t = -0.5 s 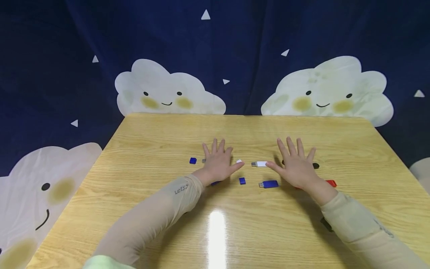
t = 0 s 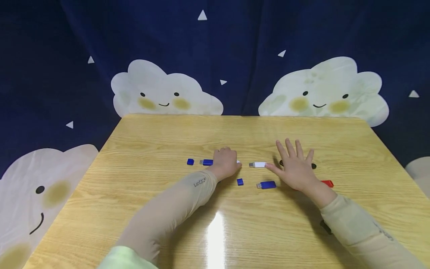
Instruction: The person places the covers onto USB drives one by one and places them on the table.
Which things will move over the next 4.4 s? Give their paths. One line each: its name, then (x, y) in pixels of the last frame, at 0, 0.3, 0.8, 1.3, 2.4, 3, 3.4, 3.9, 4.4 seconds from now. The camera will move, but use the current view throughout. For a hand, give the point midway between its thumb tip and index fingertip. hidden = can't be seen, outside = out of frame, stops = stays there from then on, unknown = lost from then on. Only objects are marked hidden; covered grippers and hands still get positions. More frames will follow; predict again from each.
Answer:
white USB cap: (239, 162) (239, 163) (234, 164) (233, 167) (236, 165) (239, 169) (243, 171) stops
white USB drive: (258, 164) (258, 164) (258, 164) (256, 164) (254, 166) (250, 169) stops
left hand: (239, 162) (238, 162) (236, 165) (234, 168) (238, 163) (242, 167) (245, 170) stops
right hand: (274, 152) (275, 154) (268, 157) (258, 163) (257, 165) (253, 168) stops

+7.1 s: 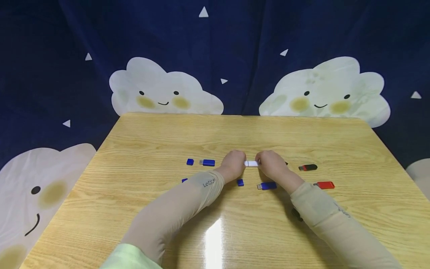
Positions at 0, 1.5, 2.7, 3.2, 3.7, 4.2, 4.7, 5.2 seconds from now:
blue USB cap: (241, 182) (239, 181) (242, 176) (243, 174) (245, 175) (249, 178) stops
blue USB drive: (267, 186) (267, 186) (266, 178) (262, 175) (260, 176) (258, 178) stops
left hand: (244, 165) (240, 183) (245, 177) (245, 173) (247, 175) (251, 177) (252, 177) (254, 179)
right hand: (259, 163) (270, 170) (269, 178) (266, 175) (264, 176) (261, 178) stops

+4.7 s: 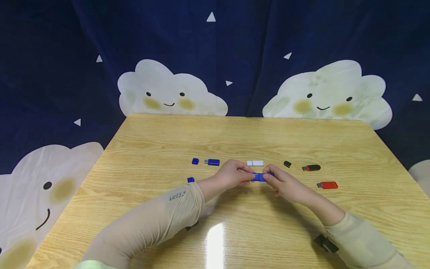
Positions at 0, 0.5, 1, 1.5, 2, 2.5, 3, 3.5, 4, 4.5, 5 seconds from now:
left hand: (257, 176) (259, 177) (256, 181) (256, 181) (255, 182) (253, 184) (254, 185) (254, 185) (221, 164) (195, 162) (191, 167)
right hand: (265, 177) (266, 177) (266, 182) (268, 180) (268, 182) (267, 183) (267, 185) (268, 186) (269, 182) (268, 180) (233, 163)

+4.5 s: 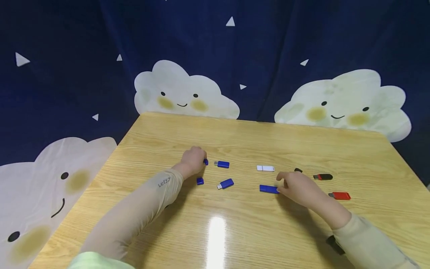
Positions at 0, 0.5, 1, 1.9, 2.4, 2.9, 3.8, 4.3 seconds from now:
blue USB cap: (206, 161) (199, 164) (202, 166) (216, 165) (237, 170) (247, 176) (255, 181) (259, 183)
blue USB drive: (222, 164) (222, 164) (221, 163) (240, 158) (260, 169) (268, 178) (267, 182) (266, 184)
left hand: (206, 163) (202, 167) (204, 170) (217, 166) (238, 169) (248, 174) (257, 179) (261, 181)
right hand: (278, 185) (243, 166) (226, 164) (244, 161) (264, 169) (272, 178) (270, 183) (270, 184)

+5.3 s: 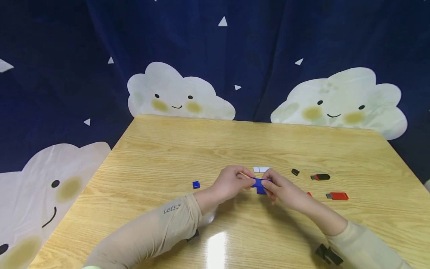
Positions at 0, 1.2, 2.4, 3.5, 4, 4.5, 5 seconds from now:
blue USB cap: (255, 182) (219, 166) (210, 165) stops
blue USB drive: (262, 183) (229, 167) (217, 166) stops
left hand: (256, 180) (221, 168) (210, 167) (209, 167) (196, 178) (194, 187) (193, 189)
right hand: (262, 182) (233, 168) (223, 166) (223, 168) (223, 166) (231, 168) (225, 190)

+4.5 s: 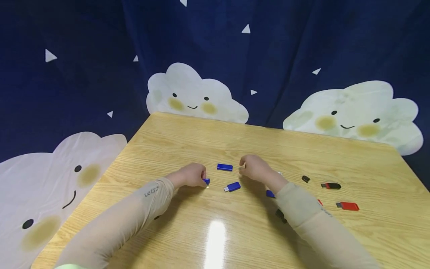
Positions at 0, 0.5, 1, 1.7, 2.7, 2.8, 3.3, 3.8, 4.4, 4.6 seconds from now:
blue USB cap: (206, 182) (205, 183) (219, 178) (258, 180) (265, 182) (265, 182) (266, 185) stops
blue USB drive: (232, 187) (233, 188) (247, 180) (281, 184) (279, 185) (279, 185) (277, 186) (275, 187) stops
left hand: (206, 184) (205, 186) (220, 181) (259, 179) (266, 181) (266, 182) (268, 184) (268, 186) stops
right hand: (242, 169) (236, 190) (249, 184) (285, 187) (282, 187) (282, 188) (278, 188) (276, 190) (271, 190) (272, 190)

